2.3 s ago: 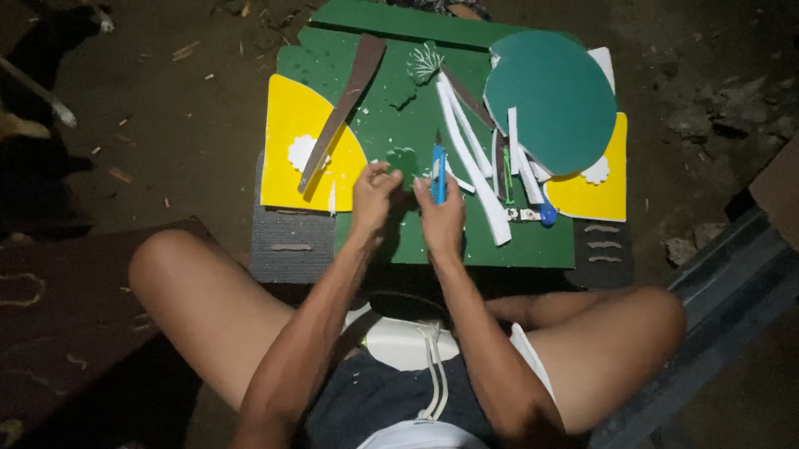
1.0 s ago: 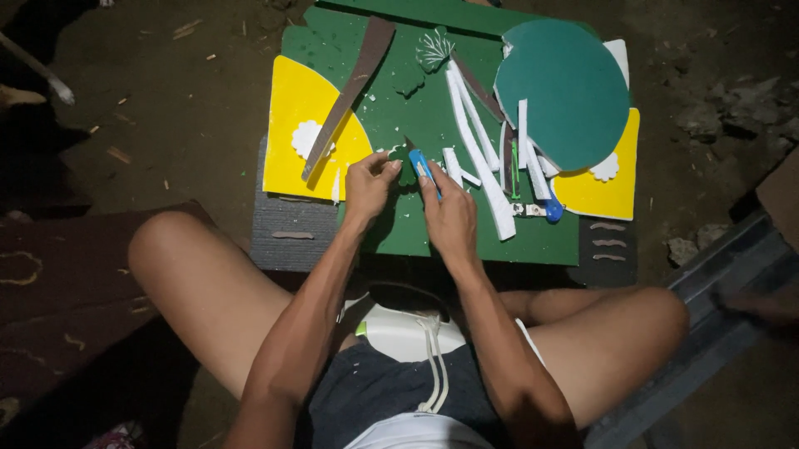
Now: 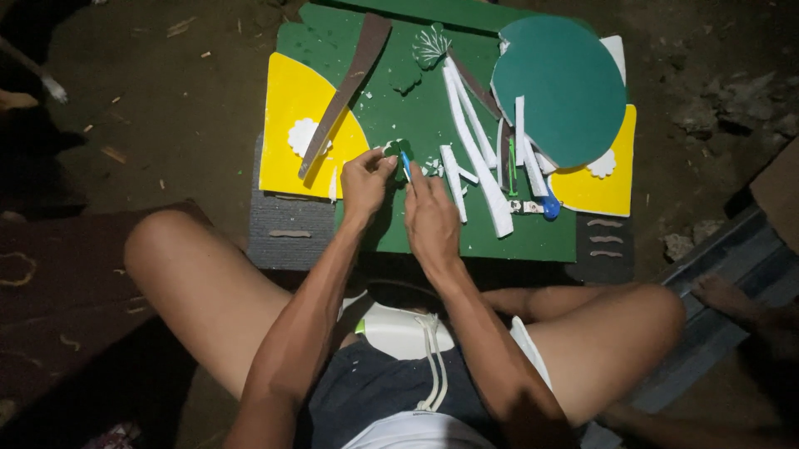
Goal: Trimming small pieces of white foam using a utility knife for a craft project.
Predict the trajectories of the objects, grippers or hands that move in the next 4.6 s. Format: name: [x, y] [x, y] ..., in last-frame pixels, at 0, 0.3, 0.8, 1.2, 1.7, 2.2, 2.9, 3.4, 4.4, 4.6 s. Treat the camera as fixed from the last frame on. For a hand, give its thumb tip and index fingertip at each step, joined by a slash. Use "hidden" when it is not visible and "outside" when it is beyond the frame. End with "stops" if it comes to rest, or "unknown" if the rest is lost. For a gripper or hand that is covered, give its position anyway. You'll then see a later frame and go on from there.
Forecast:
blue utility knife: [407, 167] [410, 174] [433, 170] [418, 172] [414, 170] [424, 172] [434, 166] [424, 174] [461, 165] [452, 162]
right hand: [411, 189]/[413, 165] [417, 188]/[420, 179] [433, 188]/[439, 167] [427, 186]/[428, 178] [424, 184]/[425, 177] [430, 185]/[432, 175] [450, 176]/[452, 170] [439, 198]/[432, 172] [444, 182]/[448, 178] [445, 174]/[450, 171]

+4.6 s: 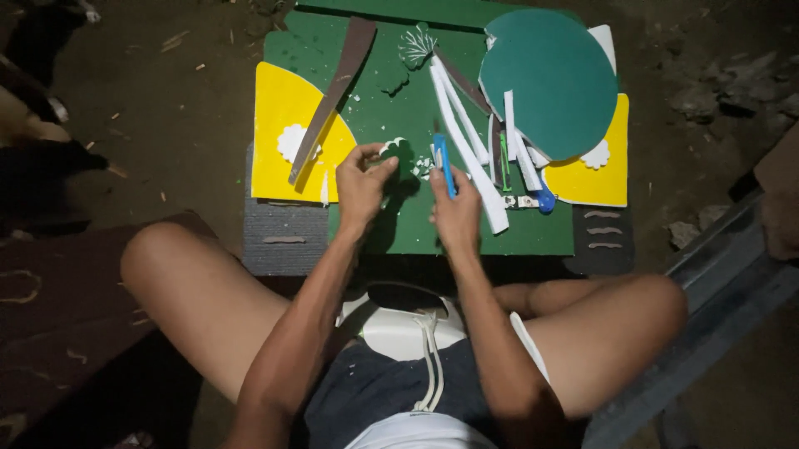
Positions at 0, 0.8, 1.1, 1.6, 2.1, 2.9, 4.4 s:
blue utility knife: [443, 162] [407, 168] [404, 167] [413, 174] [407, 182] [431, 162] [434, 154]
right hand: [436, 174]/[442, 171] [418, 185]/[420, 173] [416, 183]/[416, 172] [420, 189]/[421, 173] [420, 209]/[412, 177] [436, 190]/[438, 158] [418, 177]/[437, 167]

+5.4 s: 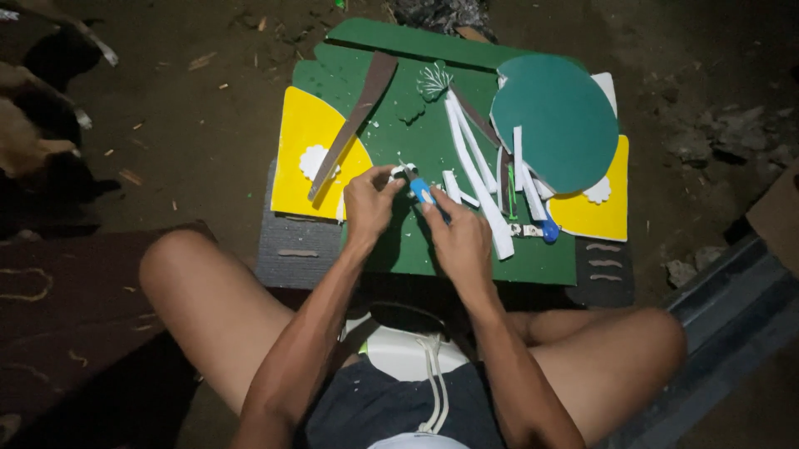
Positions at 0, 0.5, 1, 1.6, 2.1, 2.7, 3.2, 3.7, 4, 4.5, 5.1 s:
blue utility knife: [421, 190] [419, 187] [479, 181] [479, 161] [485, 166] [441, 196] [414, 195] [413, 197] [414, 195] [430, 192] [417, 193]
small green and white scalloped foam piece: [402, 172] [401, 178] [414, 180] [436, 173] [447, 183] [416, 171] [406, 172] [405, 177] stops
left hand: [399, 183]/[392, 170] [398, 189]/[383, 153] [410, 171]/[398, 160] [424, 154]/[410, 147] [441, 180]/[427, 163] [405, 178]/[400, 168] [399, 182]/[395, 170] stops
right hand: [428, 209]/[432, 193] [428, 202]/[429, 187] [457, 194]/[467, 191] [451, 183]/[464, 172] [457, 189]/[468, 179] [442, 215]/[443, 192] [422, 217]/[419, 195] [420, 216]/[418, 196] [419, 214]/[418, 196] [437, 206]/[437, 190] [426, 204]/[424, 192]

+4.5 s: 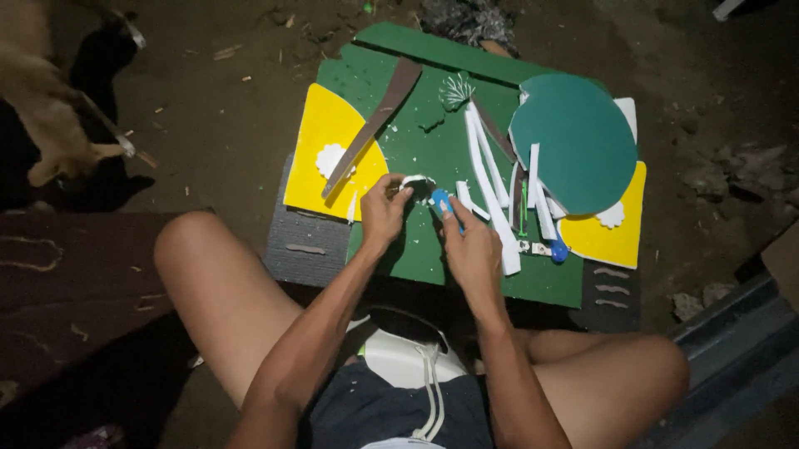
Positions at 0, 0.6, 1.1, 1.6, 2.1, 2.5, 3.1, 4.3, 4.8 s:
blue utility knife: [443, 203] [430, 203] [464, 190] [446, 194] [436, 206] [430, 209] [427, 206] [441, 203] [426, 210]
right hand: [449, 218]/[450, 202] [438, 215]/[437, 203] [461, 206]/[467, 196] [439, 212]/[451, 201] [441, 225]/[445, 210] [436, 225]/[440, 211] [434, 221]/[437, 210] [458, 230]/[464, 212] [442, 235]/[444, 214]

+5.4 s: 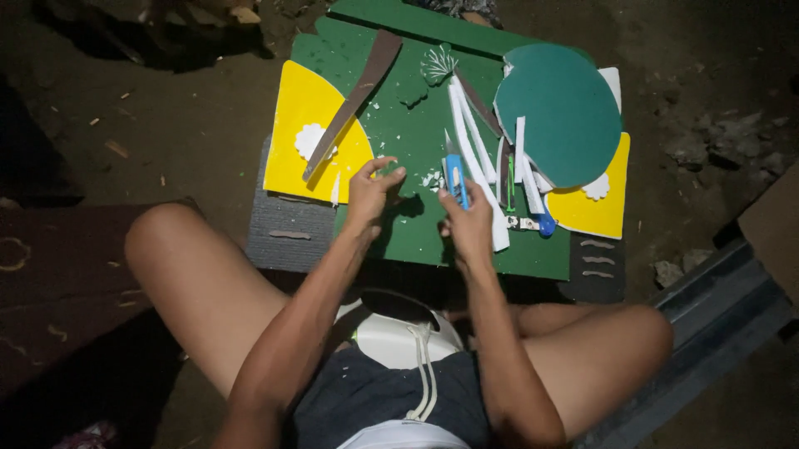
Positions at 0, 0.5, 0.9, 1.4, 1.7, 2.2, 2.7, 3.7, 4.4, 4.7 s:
blue utility knife: [454, 173] [453, 174] [431, 188] [426, 185] [426, 189] [457, 168] [460, 163] [426, 186] [428, 185] [439, 187]
small green and white scalloped foam piece: [396, 176] [412, 172] [404, 167] [402, 167] [401, 166] [419, 179] [426, 179] [405, 161] stops
right hand: [443, 191]/[457, 182] [448, 188]/[458, 178] [436, 203]/[436, 184] [433, 203]/[433, 185] [434, 206]/[434, 190] [438, 186]/[454, 180] [448, 183]/[461, 176] [431, 209]/[432, 186] [433, 203]/[435, 185] [442, 204]/[442, 194]

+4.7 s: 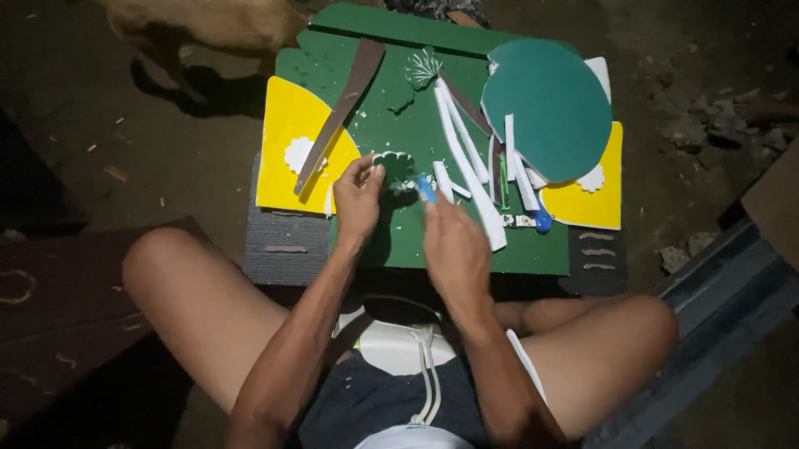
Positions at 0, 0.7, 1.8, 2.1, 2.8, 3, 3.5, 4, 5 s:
blue utility knife: [426, 188] [432, 173] [428, 184] [410, 186] [449, 184] [442, 191] [423, 202] [406, 207] [410, 203]
small green and white scalloped foam piece: [393, 165] [399, 170] [396, 170] [395, 169] [375, 181] [377, 184] [374, 187] [369, 177] [382, 162]
left hand: [378, 171]/[377, 159] [389, 178]/[386, 163] [384, 177]/[381, 163] [383, 177]/[380, 163] [377, 175]/[372, 170] [377, 177]/[370, 171] [371, 180]/[365, 174] [373, 178]/[369, 170] [378, 178]/[368, 164]
right hand: [429, 205]/[431, 195] [435, 188]/[442, 176] [435, 204]/[435, 180] [419, 210]/[416, 185] [453, 205]/[461, 190] [444, 212]/[451, 196] [425, 220]/[431, 204] [407, 225]/[412, 197] [412, 223]/[418, 198]

